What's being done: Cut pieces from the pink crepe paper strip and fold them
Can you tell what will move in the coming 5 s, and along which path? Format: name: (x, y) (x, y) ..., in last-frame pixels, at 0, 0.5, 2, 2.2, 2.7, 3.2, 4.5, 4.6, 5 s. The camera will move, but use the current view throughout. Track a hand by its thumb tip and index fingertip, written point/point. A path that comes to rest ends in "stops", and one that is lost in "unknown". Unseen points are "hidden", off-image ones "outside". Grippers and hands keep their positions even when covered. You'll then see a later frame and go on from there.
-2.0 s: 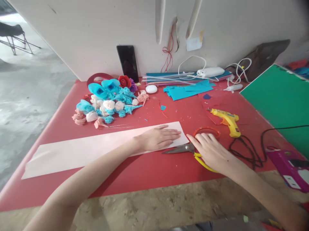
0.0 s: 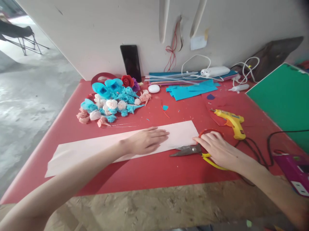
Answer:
scissors with red and yellow handles: (196, 150) (184, 149) (175, 149) (176, 150) (179, 154) (167, 153) (186, 150) (187, 150) (189, 152)
long pink crepe paper strip: (126, 141) (125, 141) (124, 141) (123, 141) (123, 142) (123, 142) (146, 136) stops
right hand: (210, 147)/(193, 139) (197, 147)/(185, 139) (188, 146)/(179, 142) (187, 145)/(179, 143) (191, 152)/(182, 144) (180, 150)/(171, 142) (198, 149)/(182, 143) (199, 148)/(184, 143) (204, 147)/(187, 138)

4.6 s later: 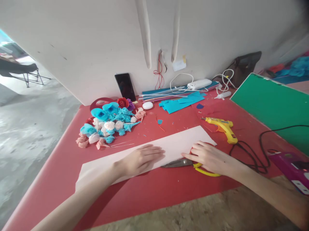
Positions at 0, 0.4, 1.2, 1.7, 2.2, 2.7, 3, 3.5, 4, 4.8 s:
scissors with red and yellow handles: (186, 162) (189, 163) (195, 162) (181, 162) (179, 163) (176, 162) (178, 164) (178, 163) (169, 166) (178, 166)
long pink crepe paper strip: (146, 153) (146, 153) (146, 153) (147, 153) (148, 154) (148, 153) (148, 153) (148, 154) (149, 154) (152, 156)
right hand: (198, 158)/(182, 155) (202, 157)/(184, 150) (211, 159)/(190, 148) (196, 158)/(179, 149) (194, 158)/(177, 149) (189, 158)/(173, 151) (193, 158)/(176, 153) (193, 160)/(177, 150) (182, 160)/(168, 154) (190, 159)/(173, 159)

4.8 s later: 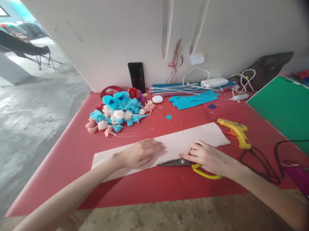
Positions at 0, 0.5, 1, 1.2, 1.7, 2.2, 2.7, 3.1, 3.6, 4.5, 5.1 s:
scissors with red and yellow handles: (184, 162) (191, 166) (180, 165) (177, 164) (179, 164) (179, 165) (170, 166) (173, 169) (168, 168) (164, 174) (154, 172)
left hand: (155, 158)/(169, 153) (153, 162)/(165, 158) (153, 160)/(166, 154) stops
right hand: (197, 158)/(180, 155) (209, 163)/(187, 153) (197, 160)/(177, 153) (193, 159)/(175, 153) (193, 158)/(179, 157) (196, 161)/(179, 154) (185, 160)/(170, 154) (188, 162)/(173, 158) (184, 165)/(168, 156) (180, 169)/(166, 162) (170, 169)/(159, 161)

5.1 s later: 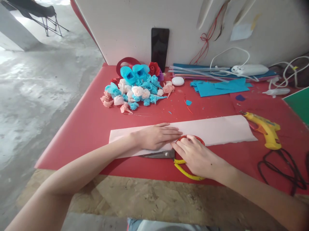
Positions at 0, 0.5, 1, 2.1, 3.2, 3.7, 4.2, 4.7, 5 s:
scissors with red and yellow handles: (168, 154) (168, 157) (173, 158) (165, 157) (156, 158) (156, 160) (147, 159) (148, 161) (149, 162)
left hand: (169, 142)/(181, 139) (170, 142)/(182, 139) (149, 142)/(160, 143) (144, 144)/(159, 143) (145, 143)/(159, 144) (145, 143)/(159, 143) (147, 145)/(160, 140) stops
right hand: (185, 153)/(173, 145) (182, 152)/(169, 148) (187, 154)/(172, 149) (180, 154)/(164, 145) (170, 154)/(156, 147) (170, 157)/(157, 149) (161, 155)/(148, 146) (163, 156)/(151, 150) (166, 159)/(151, 149)

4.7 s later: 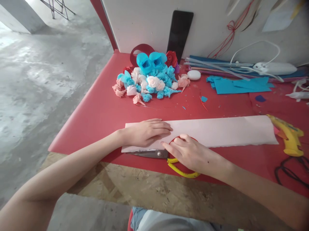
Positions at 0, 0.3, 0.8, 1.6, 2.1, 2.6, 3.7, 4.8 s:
scissors with red and yellow handles: (161, 154) (161, 155) (151, 153) (147, 154) (159, 164) (191, 108) (197, 106) (197, 106)
long pink crepe paper strip: (198, 133) (198, 133) (198, 133) (199, 133) (198, 132) (194, 134) (184, 134) (194, 136)
left hand: (163, 137)/(173, 135) (162, 137)/(174, 136) (159, 141)/(173, 133) (162, 141)/(177, 123) (160, 137)/(174, 128) (158, 135)/(171, 135) (142, 131)/(138, 133) (169, 132)/(162, 128)
right hand: (177, 151)/(164, 143) (180, 154)/(164, 142) (166, 149)/(155, 142) (163, 153)/(152, 143) (173, 155)/(163, 152) (203, 112)/(197, 107) (212, 133)/(206, 121) outside

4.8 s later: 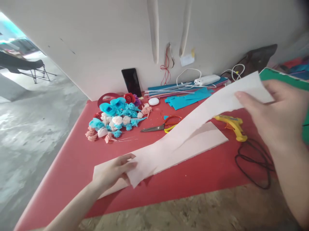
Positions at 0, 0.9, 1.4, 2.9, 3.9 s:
cut piece of pink crepe paper: (194, 122) (169, 145) (168, 146) (166, 149) (149, 145)
left hand: (138, 162)/(137, 158) (155, 165)/(155, 158) (154, 167)/(158, 158) (153, 168)/(158, 160) (125, 133)/(144, 129)
right hand: (231, 98)/(233, 97) (162, 168)/(155, 167) (155, 177)/(153, 174) (157, 107)/(163, 110) (156, 146)/(158, 143)

